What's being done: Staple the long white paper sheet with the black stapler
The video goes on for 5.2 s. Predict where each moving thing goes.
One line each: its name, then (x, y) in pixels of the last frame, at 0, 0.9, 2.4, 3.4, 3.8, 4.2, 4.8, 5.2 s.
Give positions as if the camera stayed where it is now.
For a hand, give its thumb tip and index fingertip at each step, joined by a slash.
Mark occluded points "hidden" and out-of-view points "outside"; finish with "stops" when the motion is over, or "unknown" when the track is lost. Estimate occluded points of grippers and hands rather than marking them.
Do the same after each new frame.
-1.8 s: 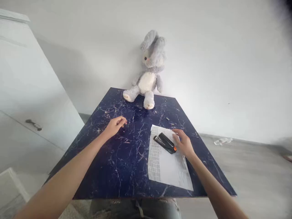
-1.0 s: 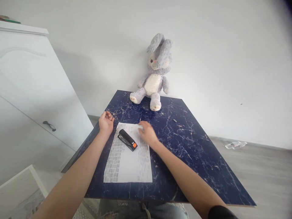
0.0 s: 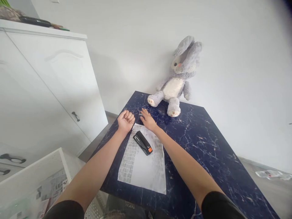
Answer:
black stapler with orange button: (143, 143) (166, 145) (171, 140) (170, 144) (170, 144) (167, 141) stops
small strip of staples: (199, 132) (199, 132) (199, 132) hidden hidden hidden hidden (153, 133)
left hand: (127, 110)/(125, 118) (158, 127)/(159, 129) (151, 122)/(154, 124) (139, 120)/(140, 112) (142, 121)/(144, 115) (144, 122)/(148, 122) (155, 127)/(156, 126) (161, 137)/(162, 135)
right hand: (141, 116)/(139, 113) (175, 152)/(165, 142) (173, 145)/(168, 138) (197, 135)/(196, 136) (177, 135)/(174, 135) (167, 141)/(167, 137) stops

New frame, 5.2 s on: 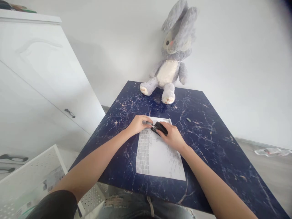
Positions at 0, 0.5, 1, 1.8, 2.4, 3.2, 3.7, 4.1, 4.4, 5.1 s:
black stapler with orange button: (160, 129) (159, 129) (159, 129) (159, 129) (159, 129) (160, 131) (164, 134) (193, 138) (189, 144) (188, 141)
left hand: (152, 126)/(153, 124) (153, 126)/(154, 123) (153, 126)/(154, 124) (153, 127)/(155, 125) (153, 127)/(155, 125) (149, 129)/(151, 125) (156, 133)/(154, 127) (168, 153)/(171, 137) (167, 153)/(173, 137) (164, 154)/(176, 148)
right hand: (158, 130)/(158, 125) (158, 131)/(157, 125) (159, 130)/(157, 126) (159, 130)/(158, 125) (158, 130)/(157, 126) (159, 132)/(158, 126) (163, 135)/(159, 128) (191, 138)/(188, 131) (185, 145)/(182, 137) (183, 142)/(180, 136)

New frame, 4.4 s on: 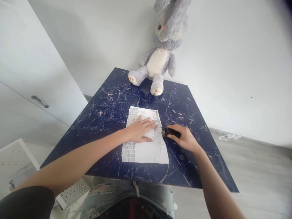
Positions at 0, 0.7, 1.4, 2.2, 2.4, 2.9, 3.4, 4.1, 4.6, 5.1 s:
black stapler with orange button: (172, 133) (172, 130) (163, 129) (161, 129) (158, 130) (169, 131) (147, 120) (178, 133) (178, 133) (107, 117)
long white printed paper sheet: (145, 134) (145, 134) (145, 134) (145, 134) (145, 134) (145, 134) (145, 134) (145, 134) (145, 134) (106, 137)
left hand: (153, 141)/(159, 127) (150, 143)/(160, 137) (150, 145)/(161, 139) (150, 146)/(160, 139) (150, 146)/(159, 140) (150, 146)/(159, 139) (129, 100)/(126, 111) (115, 92)/(109, 102) (85, 85)/(85, 97) (79, 85)/(82, 99)
right hand: (169, 134)/(166, 127) (167, 131)/(165, 125) (164, 123)/(158, 125) (161, 125)/(157, 122) (158, 126)/(157, 122) (170, 135)/(168, 129) (149, 124)/(150, 122) (182, 118)/(179, 115) (155, 116)/(158, 110) (111, 102)/(115, 95)

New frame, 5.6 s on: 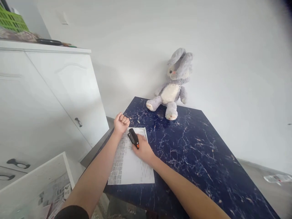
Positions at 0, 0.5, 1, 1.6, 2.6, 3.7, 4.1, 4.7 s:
black stapler with orange button: (134, 138) (163, 143) (168, 142) (169, 142) (167, 145) (165, 146) stops
left hand: (122, 113)/(119, 122) (153, 125)/(151, 132) (161, 131)/(164, 132) (159, 129)/(161, 131) (163, 137)/(163, 133) (156, 135)/(158, 135) (137, 125)/(141, 121) (148, 124)/(148, 127)
right hand: (134, 146)/(133, 136) (165, 147)/(163, 145) (174, 141)/(164, 144) (167, 148)/(164, 138) (169, 145)/(167, 144) (190, 136)/(190, 135) (166, 148)/(165, 140) (167, 148)/(163, 141)

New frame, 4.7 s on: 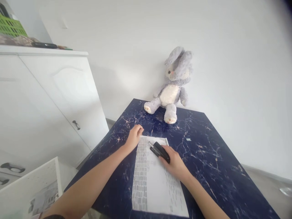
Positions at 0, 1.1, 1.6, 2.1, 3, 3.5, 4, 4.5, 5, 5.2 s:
black stapler with orange button: (160, 152) (160, 152) (161, 152) (161, 152) (188, 150) (185, 155) (183, 156) (179, 156) (171, 154) (176, 154)
left hand: (143, 129)/(143, 132) (152, 147)/(154, 146) (153, 148)/(155, 147) (151, 148)/(155, 145) (160, 156)/(161, 151) (161, 165)/(167, 157) (160, 170)/(173, 167) stops
right hand: (162, 157)/(159, 148) (162, 157)/(159, 149) (162, 157)/(159, 148) (162, 157)/(159, 149) (188, 153)/(185, 147) (184, 159)/(180, 152) (180, 159)/(177, 152) (176, 154)/(172, 151) (172, 148)/(172, 153) (170, 147)/(172, 153)

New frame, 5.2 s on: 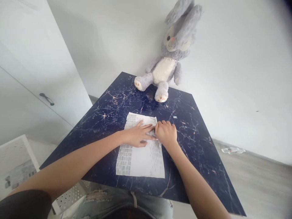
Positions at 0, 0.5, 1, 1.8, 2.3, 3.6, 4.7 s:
black stapler with orange button: (163, 129) (176, 128) (132, 119) (137, 122) (137, 122) (161, 132) (128, 120)
long white printed paper sheet: (141, 144) (141, 144) (141, 144) (141, 144) (141, 144) (172, 162) (134, 148)
left hand: (147, 143)/(158, 141) (147, 144)/(158, 142) (119, 97)/(121, 106) (123, 100)/(124, 107) (125, 101)/(125, 108) (124, 101)/(122, 107) (107, 92)/(103, 101)
right hand: (159, 123)/(159, 128) (173, 131)/(176, 131) (131, 117)/(134, 118) (144, 124)/(142, 125) (177, 120)/(175, 116) (165, 121)/(167, 113) (135, 118)/(133, 110)

